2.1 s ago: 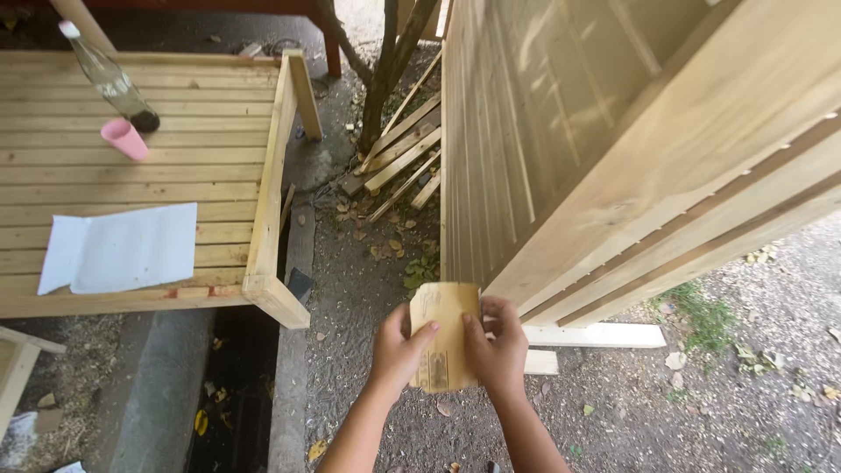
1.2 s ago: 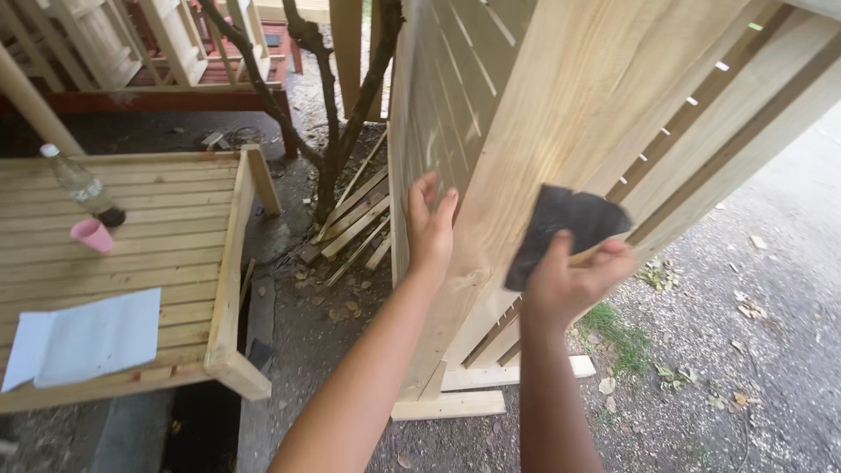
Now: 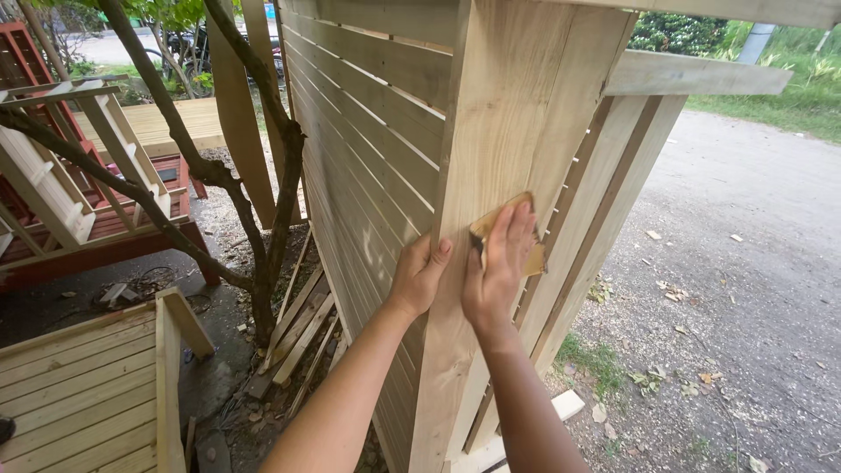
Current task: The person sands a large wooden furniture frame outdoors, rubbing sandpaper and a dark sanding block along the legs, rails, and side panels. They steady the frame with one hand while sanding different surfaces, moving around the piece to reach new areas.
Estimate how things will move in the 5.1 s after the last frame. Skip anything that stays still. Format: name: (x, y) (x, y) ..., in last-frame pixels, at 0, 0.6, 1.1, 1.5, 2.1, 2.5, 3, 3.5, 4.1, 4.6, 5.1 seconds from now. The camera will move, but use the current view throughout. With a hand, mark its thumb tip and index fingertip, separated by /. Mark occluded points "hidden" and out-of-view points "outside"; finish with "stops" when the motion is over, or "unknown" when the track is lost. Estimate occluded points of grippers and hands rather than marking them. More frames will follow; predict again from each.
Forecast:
sandpaper sheet with black grit and tan backing: (507, 236) (533, 175) (498, 151) (497, 142) (479, 270) (489, 255) (489, 245) (491, 256) (531, 104) (415, 285) (387, 198)
left hand: (451, 240)/(456, 243) (429, 206)/(463, 200) (405, 205)/(451, 203) (392, 202)/(430, 201) (381, 219)/(413, 227) (372, 222)/(408, 231) (409, 248)/(414, 245) (398, 273)/(403, 267) (405, 276)/(408, 266) (381, 283)/(393, 260) (400, 224)/(409, 237)
right hand: (478, 248)/(508, 208) (493, 212)/(511, 172) (461, 213)/(473, 165) (458, 193)/(445, 140) (447, 254)/(428, 223) (451, 240)/(433, 214) (463, 244)/(442, 214) (470, 272)/(447, 246) (488, 177)/(469, 141) (433, 306)/(428, 314) (553, 227)/(565, 217)

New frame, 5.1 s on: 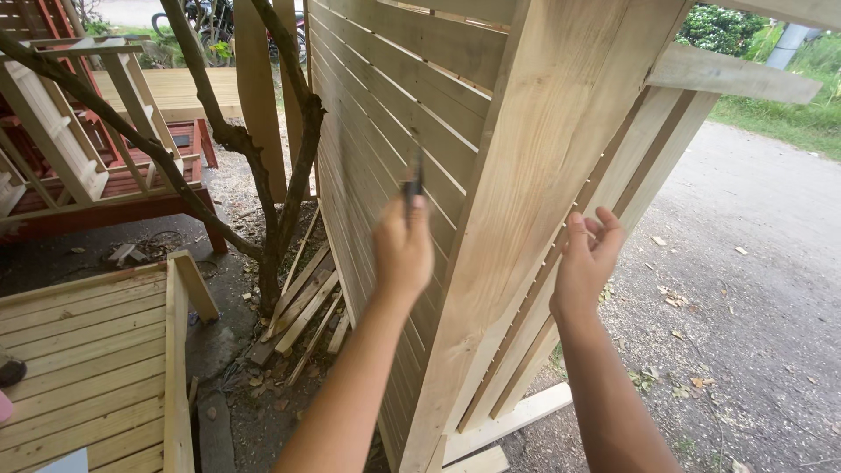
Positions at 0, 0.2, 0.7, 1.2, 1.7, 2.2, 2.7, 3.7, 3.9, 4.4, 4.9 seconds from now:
sandpaper sheet with black grit and tan backing: (414, 177) (462, 260) (452, 257) (446, 205) (430, 232) (442, 196) (423, 226) (426, 247) (422, 284) (427, 256) (435, 232)
left hand: (425, 205)/(431, 218) (468, 286)/(447, 246) (453, 291)/(436, 256) (444, 245)/(428, 219) (437, 275)/(418, 246) (447, 239)/(423, 206) (436, 270)/(415, 243) (440, 277)/(430, 263) (435, 302)/(415, 276) (436, 284)/(417, 257) (449, 282)/(427, 250)
right hand: (574, 220)/(585, 212) (546, 221)/(549, 217) (524, 229)/(536, 218) (509, 220)/(531, 204) (501, 234)/(522, 215) (487, 254)/(503, 239) (490, 253)/(505, 238) (504, 248)/(515, 236) (497, 248)/(510, 237) (493, 250)/(504, 239) (490, 255)/(505, 244)

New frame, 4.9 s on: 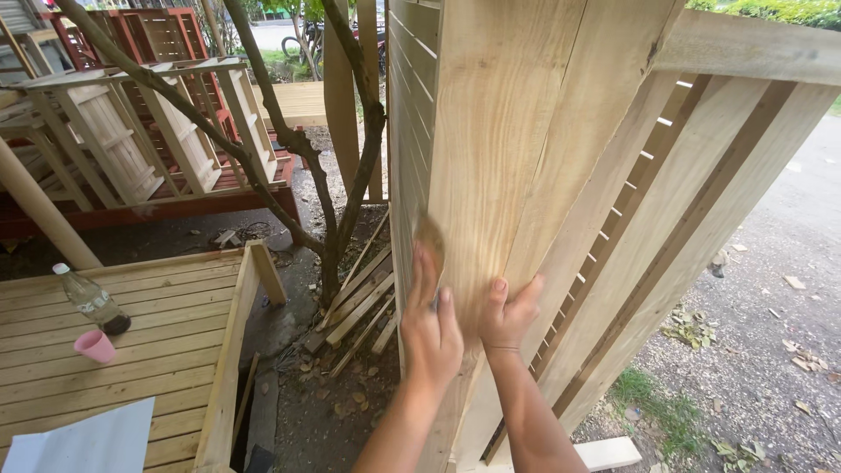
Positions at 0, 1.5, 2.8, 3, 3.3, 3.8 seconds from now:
sandpaper sheet with black grit and tan backing: (430, 250) (427, 232) (484, 348) (551, 281) (522, 201) (552, 208)
left hand: (438, 303)/(421, 267) (429, 280)/(437, 238) (465, 321)/(469, 309) (409, 266)/(391, 256) (416, 242)/(430, 258) (421, 255)/(429, 280)
right hand: (499, 279)/(525, 268) (495, 274)/(515, 268) (498, 347)/(494, 322) (550, 298)/(551, 265) (492, 237)/(505, 186) (499, 256)/(528, 209)

